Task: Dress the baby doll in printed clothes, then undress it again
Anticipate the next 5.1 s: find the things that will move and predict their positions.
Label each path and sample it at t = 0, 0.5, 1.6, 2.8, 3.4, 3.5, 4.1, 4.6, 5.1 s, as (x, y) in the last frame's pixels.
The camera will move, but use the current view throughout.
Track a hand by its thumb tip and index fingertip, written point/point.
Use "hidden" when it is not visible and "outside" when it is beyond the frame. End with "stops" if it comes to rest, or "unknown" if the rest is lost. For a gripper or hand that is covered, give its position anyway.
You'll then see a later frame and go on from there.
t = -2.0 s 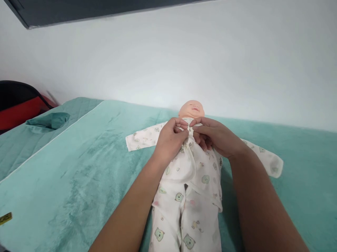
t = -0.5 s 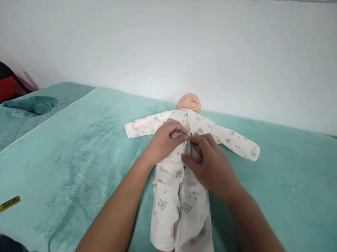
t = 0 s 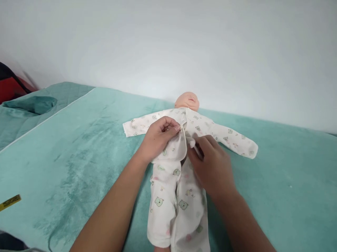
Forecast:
left hand: (181, 128)/(179, 130) (187, 132)/(186, 133) (188, 131)/(187, 132) (185, 136)/(186, 133) (179, 138)/(184, 131) (179, 138)/(184, 130) (185, 136)/(185, 131) (185, 135)/(184, 134) (184, 135)/(184, 135)
right hand: (192, 149)/(190, 148) (190, 142)/(191, 140) (191, 144)/(188, 146) (185, 148)/(177, 145) (186, 147)/(179, 144) (186, 146)/(180, 143) (192, 143)/(186, 134) (191, 143)/(185, 135) (192, 144)/(188, 133)

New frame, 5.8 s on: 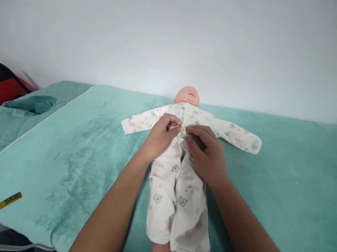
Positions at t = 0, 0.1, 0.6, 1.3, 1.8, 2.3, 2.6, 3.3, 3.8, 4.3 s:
white printed baby shirt: (184, 127) (184, 127) (184, 127) (185, 130) (184, 131) (183, 133) (182, 133) (179, 132) stops
left hand: (180, 128)/(181, 127) (180, 129)/(182, 124) (175, 129)/(183, 127) (183, 130)/(178, 137) (176, 122)/(165, 142) (174, 132)/(155, 140) (171, 135)/(154, 145) (169, 143)/(156, 143) (159, 138)/(153, 137) (166, 161)/(169, 152)
right hand: (191, 139)/(185, 131) (191, 140)/(185, 129) (192, 137)/(185, 133) (205, 145)/(204, 146) (187, 157)/(191, 171) (200, 133)/(200, 149) (204, 133)/(203, 138) (190, 139)/(192, 121) stops

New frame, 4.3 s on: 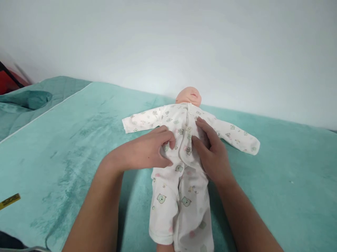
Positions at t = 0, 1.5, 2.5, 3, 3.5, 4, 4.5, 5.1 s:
white printed baby shirt: (185, 131) (191, 129) (187, 133) (186, 131) (188, 133) (189, 144) stops
white printed baby pants: (180, 201) (180, 201) (180, 201) (180, 201) (180, 201) (180, 200) (178, 189) (177, 197)
left hand: (170, 162)/(173, 152) (176, 152)/(180, 158) (147, 130)/(147, 125) (126, 129)/(128, 121) (118, 127)/(124, 121) (139, 192)/(147, 186) (159, 250)/(152, 233) (156, 246)/outside
right hand: (195, 139)/(196, 122) (196, 138)/(197, 123) (216, 137)/(218, 131) (248, 146)/(252, 148) (261, 142)/(269, 139) outside (170, 250)/outside outside

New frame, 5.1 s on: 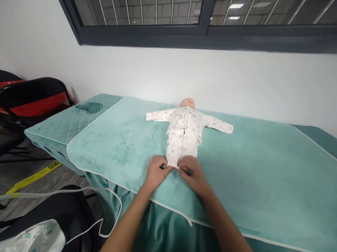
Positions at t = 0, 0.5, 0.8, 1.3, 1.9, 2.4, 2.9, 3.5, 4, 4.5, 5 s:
left hand: (172, 167)/(166, 170) (167, 167)/(165, 166) (163, 169)/(164, 169) (162, 168)/(161, 170) (162, 168)/(161, 169) (162, 168)/(161, 169) (162, 168)/(161, 169) (161, 156)/(159, 157) (178, 133)/(176, 125) (181, 134)/(183, 134) (168, 135)/(171, 132)
right hand: (181, 170)/(181, 172) (178, 174)/(178, 177) (181, 168)/(177, 165) (190, 169)/(190, 169) (201, 169)/(200, 169) (185, 168)/(185, 165) (191, 172)/(190, 174) (198, 153)/(200, 152) (189, 132)/(188, 130) (191, 131)/(188, 131) (194, 133)/(195, 136)

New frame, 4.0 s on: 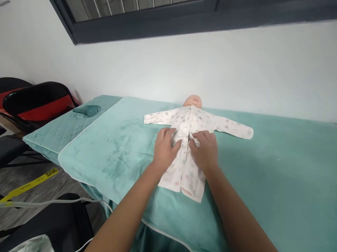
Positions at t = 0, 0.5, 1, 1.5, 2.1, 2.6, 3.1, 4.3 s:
left hand: (178, 142)/(176, 132) (182, 143)/(185, 143) (167, 143)/(170, 139) (165, 144)/(166, 145) (162, 143)/(165, 138) (161, 129)/(159, 122) (149, 125)/(147, 121) (149, 129)/(149, 123)
right hand: (193, 140)/(191, 137) (195, 141)/(191, 140) (199, 143)/(201, 145) (207, 144)/(209, 145) (226, 142)/(224, 137) (230, 136)/(226, 135) (237, 135)/(240, 133) (236, 132)/(238, 130)

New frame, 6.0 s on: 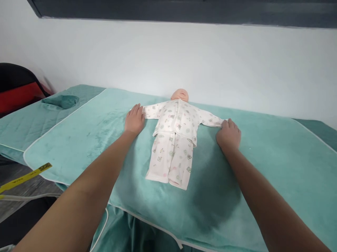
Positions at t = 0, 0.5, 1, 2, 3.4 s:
left hand: (143, 116)/(143, 108) (141, 115)/(141, 108) (140, 116)/(135, 109) (157, 205)/(152, 184) (171, 191)/(172, 191)
right hand: (222, 129)/(222, 122) (211, 121)/(212, 117) (213, 125)/(222, 122) (174, 197)/(180, 180) (190, 196)/(188, 195)

